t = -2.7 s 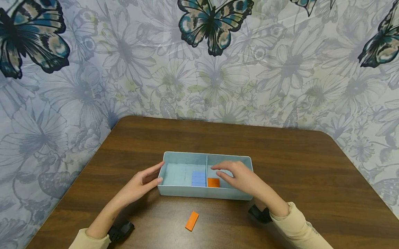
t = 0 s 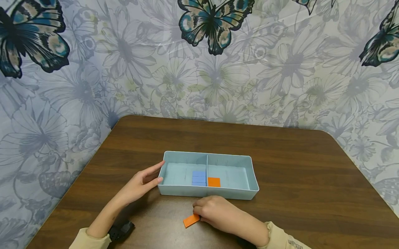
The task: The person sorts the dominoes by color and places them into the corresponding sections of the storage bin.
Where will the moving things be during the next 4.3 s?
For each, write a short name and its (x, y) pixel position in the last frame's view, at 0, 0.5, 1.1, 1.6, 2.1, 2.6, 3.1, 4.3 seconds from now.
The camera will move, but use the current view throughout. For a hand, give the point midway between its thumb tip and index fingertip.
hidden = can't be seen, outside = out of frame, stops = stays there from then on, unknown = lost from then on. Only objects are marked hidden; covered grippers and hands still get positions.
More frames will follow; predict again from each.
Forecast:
orange domino: (191, 221) (191, 221) (191, 220) (191, 219) (190, 211) (196, 196) (203, 184) (216, 168)
right hand: (199, 221) (197, 220) (198, 220) (197, 219) (195, 209) (201, 197) (208, 187) (220, 170)

